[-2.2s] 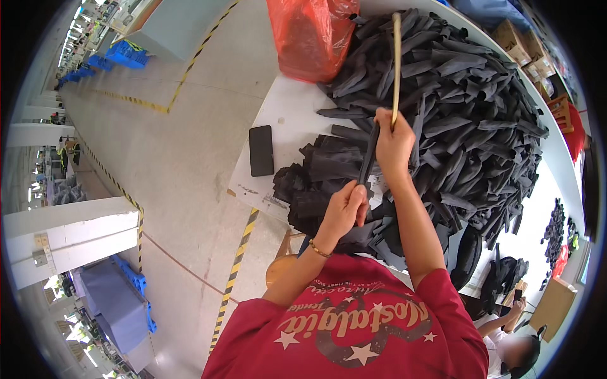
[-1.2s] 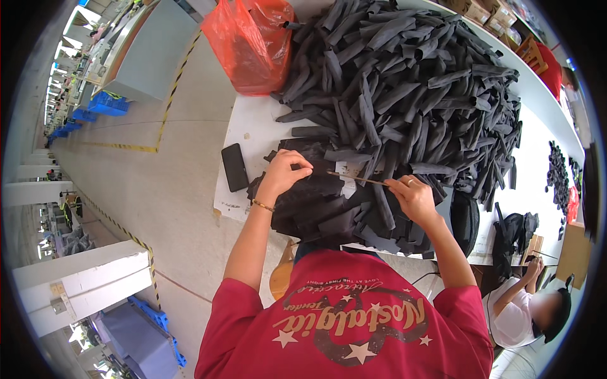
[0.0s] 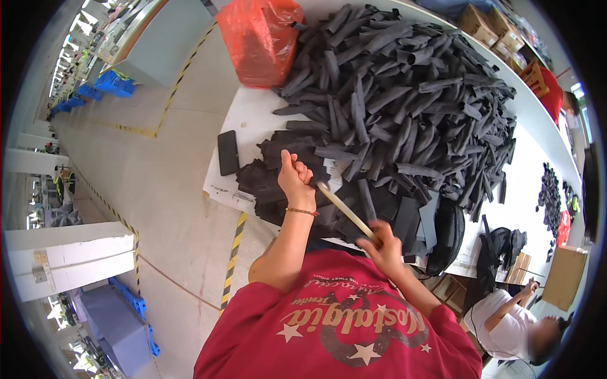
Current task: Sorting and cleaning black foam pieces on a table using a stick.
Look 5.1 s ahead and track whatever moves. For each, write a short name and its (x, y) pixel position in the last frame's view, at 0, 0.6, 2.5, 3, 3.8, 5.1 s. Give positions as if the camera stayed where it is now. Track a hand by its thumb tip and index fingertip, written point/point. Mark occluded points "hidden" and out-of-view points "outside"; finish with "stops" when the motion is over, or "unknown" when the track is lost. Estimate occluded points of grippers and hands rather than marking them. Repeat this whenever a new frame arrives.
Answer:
wooden stick: (349, 214) (344, 105) (317, 201) (349, 199) (355, 26) (307, 175)
black foam sleeve: (309, 180) (341, 164) hidden hidden hidden hidden
black foam sleeve: hidden hidden (304, 186) (309, 176) (340, 64) hidden
left hand: (285, 150)/(297, 157) (337, 171)/(340, 183) (288, 157)/(298, 165) (283, 155)/(297, 163) (316, 190)/(320, 199) (295, 159)/(281, 145)
right hand: (362, 239)/(370, 228) (345, 146)/(346, 148) (332, 220)/(335, 219) (347, 216)/(357, 198) (335, 55)/(338, 65) (339, 197)/(337, 194)

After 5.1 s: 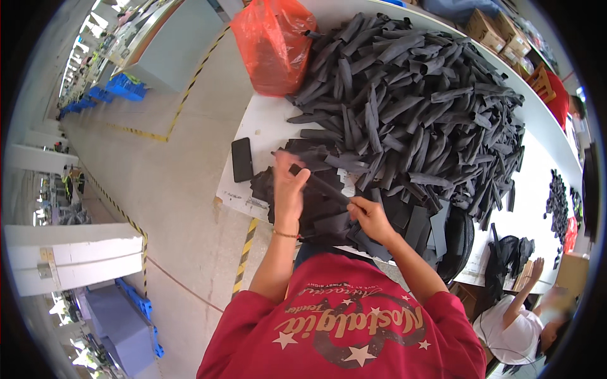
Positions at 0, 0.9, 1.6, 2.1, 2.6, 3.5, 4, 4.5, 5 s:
wooden stick: (321, 184) (373, 217) (420, 207) (392, 188) (418, 43) (361, 174) (362, 171) (353, 188) (318, 184)
black foam sleeve: (321, 184) (300, 171) (343, 190) (392, 212) (384, 91) hidden hidden hidden hidden
black foam sleeve: hidden hidden hidden hidden hidden (312, 159) (316, 164) (333, 185) (319, 187)
left hand: (310, 168)/(295, 154) (284, 151)/(295, 152) (339, 175)/(346, 182) (396, 224)/(393, 219) (345, 204)/(350, 218) (305, 158)/(303, 158) (307, 168)/(305, 167) (328, 181)/(325, 179) (315, 175)/(324, 173)
right hand: (351, 206)/(349, 202) (382, 243)/(387, 236) (415, 232)/(420, 231) (400, 205)/(404, 211) (378, 76)/(378, 85) (390, 188)/(391, 184) (395, 188)/(396, 182) (376, 197)/(374, 189) (342, 210)/(343, 207)

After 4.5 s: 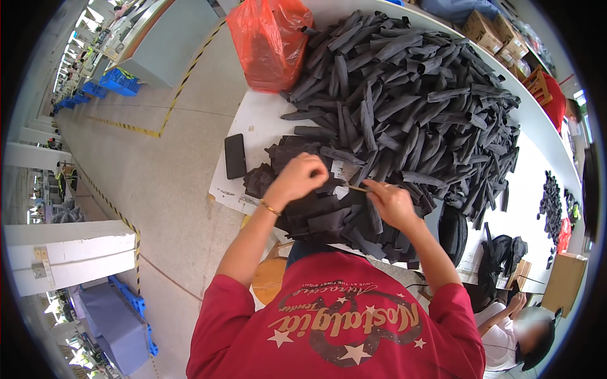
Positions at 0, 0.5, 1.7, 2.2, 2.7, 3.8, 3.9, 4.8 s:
wooden stick: (347, 186) (312, 182) (326, 178) (323, 162) (320, 175) (319, 168) (318, 169) (336, 239)
black foam sleeve: (327, 183) (313, 184) (303, 153) (324, 166) (318, 173) (321, 176) (323, 179) (298, 196)
left hand: (323, 179)/(320, 177) (310, 173)/(318, 171) (290, 143)/(302, 141) (334, 173)/(331, 162) (321, 164)/(324, 169) (306, 147)/(318, 147) (307, 149)/(317, 150) (276, 156)/(285, 159)
right hand: (371, 195)/(369, 187) (336, 208)/(337, 205) (344, 204)/(347, 205) (344, 197)/(347, 197) (335, 209)/(338, 206) (335, 202)/(338, 202) (334, 202)/(338, 203) (361, 263)/(367, 264)

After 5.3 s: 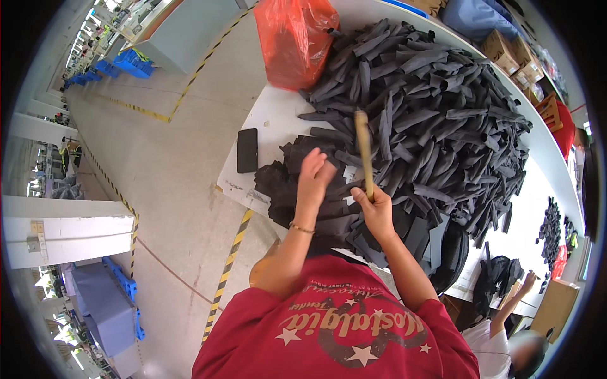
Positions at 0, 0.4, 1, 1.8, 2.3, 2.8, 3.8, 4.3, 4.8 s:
wooden stick: (365, 154) (365, 80) (388, 65) (354, 182) (339, 202) (380, 206) (411, 18) (369, 166) (358, 181)
black foam sleeve: (340, 191) (338, 149) hidden hidden hidden hidden hidden hidden hidden
black foam sleeve: hidden hidden (324, 161) (352, 178) (334, 190) (329, 181) (414, 39) hidden hidden
black foam sleeve: hidden hidden hidden hidden hidden hidden hidden (327, 167) (338, 172)
left hand: (327, 166)/(329, 162) (337, 172)/(339, 186) (326, 168)/(323, 167) (357, 183)/(356, 172) (326, 166)/(332, 170) (311, 154)/(324, 160) (327, 162)/(326, 160) (321, 162)/(320, 159) (339, 176)/(340, 170)
right hand: (353, 191)/(360, 195) (344, 123)/(350, 131) (395, 101)/(393, 99) (370, 198)/(369, 188) (351, 224)/(353, 224) (369, 234)/(379, 219) (405, 39)/(411, 45) (398, 187)/(397, 180) (383, 196)/(381, 187)

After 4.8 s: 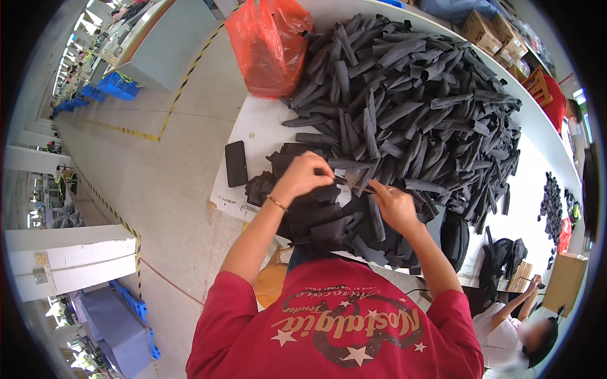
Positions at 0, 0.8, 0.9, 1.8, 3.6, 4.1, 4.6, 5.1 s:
wooden stick: (349, 184) (340, 224) (345, 240) (366, 67) (319, 186) (351, 225) (349, 151) (469, 71)
black foam sleeve: (327, 177) (315, 193) (316, 206) (343, 143) hidden hidden hidden hidden
black foam sleeve: hidden hidden hidden hidden (320, 189) (312, 189) (352, 190) (425, 79)
left hand: (328, 181)/(329, 174) (301, 166)/(310, 177) (291, 162)/(302, 173) (335, 163)/(341, 178) (317, 177)/(324, 176) (284, 162)/(298, 165) (358, 195)/(356, 205) (334, 179)/(331, 179)
right hand: (375, 196)/(373, 187) (360, 249)/(360, 250) (371, 264)/(373, 263) (346, 116)/(347, 122) (337, 212)/(341, 215) (366, 250)/(373, 241) (358, 185)/(359, 185) (448, 85)/(450, 89)

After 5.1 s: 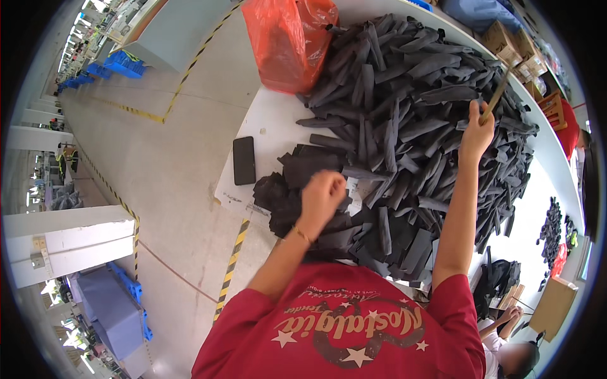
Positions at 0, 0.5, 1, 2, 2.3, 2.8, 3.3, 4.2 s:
wooden stick: (496, 96) (375, 175) (366, 184) (365, 200) (332, 201) (340, 228) (358, 239) (381, 165)
black foam sleeve: (450, 95) (431, 135) hidden hidden hidden hidden hidden hidden
black foam sleeve: (308, 168) (324, 167) (321, 178) (358, 198) (330, 201) (323, 205) (342, 210) (367, 217)
left hand: (344, 190)/(341, 190) (324, 168)/(321, 168) (323, 170)/(320, 168) (356, 199)/(355, 193) (327, 193)/(333, 185) (315, 179)/(321, 185) (321, 182)/(338, 185) (374, 213)/(369, 211)
right hand: (473, 107)/(473, 109) (402, 198)/(401, 191) (399, 203)/(397, 195) (385, 214)/(383, 203) (355, 225)/(356, 230) (353, 250)/(353, 249) (376, 268)/(378, 267) (375, 203)/(371, 205)

